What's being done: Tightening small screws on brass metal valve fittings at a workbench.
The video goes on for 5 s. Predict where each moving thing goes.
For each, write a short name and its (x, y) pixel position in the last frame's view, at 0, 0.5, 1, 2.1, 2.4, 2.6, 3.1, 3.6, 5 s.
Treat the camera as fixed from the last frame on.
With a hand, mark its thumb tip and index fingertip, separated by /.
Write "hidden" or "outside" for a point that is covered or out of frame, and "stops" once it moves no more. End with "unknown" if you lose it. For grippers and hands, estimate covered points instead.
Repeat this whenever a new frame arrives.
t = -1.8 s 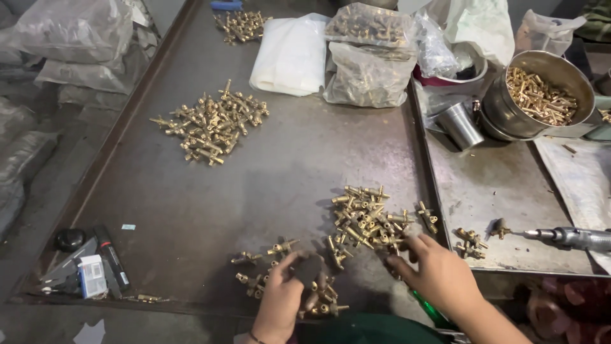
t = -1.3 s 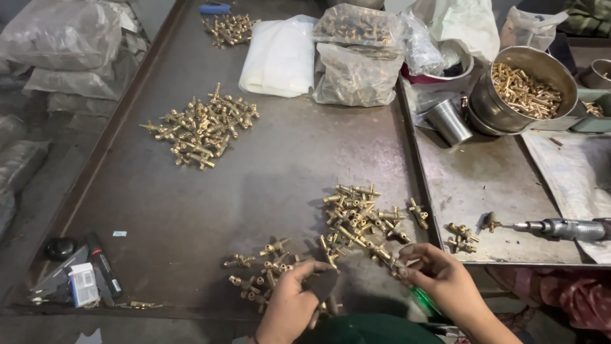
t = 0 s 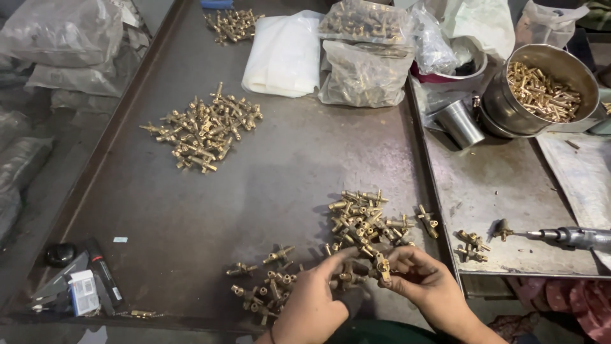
brass valve fitting: (381, 267) (359, 284) hidden hidden hidden hidden hidden hidden hidden
brass valve fitting: hidden hidden (380, 259) (384, 255) (384, 277) (362, 286) (361, 289) (291, 261) hidden
brass valve fitting: hidden hidden hidden (318, 276) (333, 289) hidden hidden hidden hidden
brass valve fitting: hidden hidden hidden (404, 233) (404, 233) (404, 233) (401, 234) (402, 246) (336, 285)
brass valve fitting: (427, 221) (427, 221) (427, 221) (427, 221) (427, 221) (427, 221) (427, 221) (427, 221) (380, 258)
left hand: (357, 296)/(353, 252) (354, 302)/(363, 254) (279, 312)/(302, 268) (342, 281)/(336, 278) (336, 297)/(350, 251) (363, 304)/(368, 272) (379, 304)/(387, 276) (304, 267)/(311, 250) (354, 298)/(362, 255)
right hand: (389, 280)/(388, 262) (375, 294)/(373, 278) (409, 226)/(412, 209) (391, 263)/(398, 255) (386, 266)/(389, 262) (381, 275)/(376, 272) (397, 258)/(398, 244) (396, 256)/(404, 242) (388, 270)/(384, 257)

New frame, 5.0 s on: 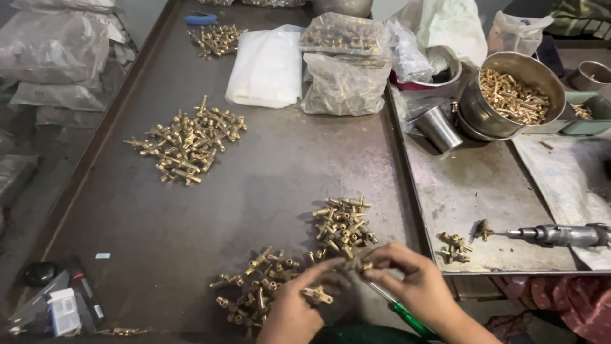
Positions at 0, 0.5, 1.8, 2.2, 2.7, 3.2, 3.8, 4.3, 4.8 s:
brass valve fitting: (360, 267) (343, 288) (283, 268) hidden hidden hidden hidden hidden hidden
brass valve fitting: hidden hidden (384, 235) (363, 258) (357, 268) (333, 265) (310, 260) hidden hidden
brass valve fitting: hidden hidden hidden hidden hidden hidden (364, 221) (342, 276) (333, 266)
left hand: (336, 308)/(344, 264) (348, 307)/(347, 266) (279, 285)/(294, 253) (353, 271)/(356, 250) (350, 280)/(352, 252) (331, 278)/(326, 255) (333, 275)/(323, 260) (348, 289)/(350, 270) (334, 285)/(340, 260)
right hand: (369, 278)/(366, 265) (358, 300)/(351, 282) (391, 237)/(393, 230) (384, 268)/(380, 256) (372, 276)/(370, 265) (366, 217)/(362, 200) (380, 223)/(376, 214) (373, 238)/(369, 225) (369, 244)/(367, 226)

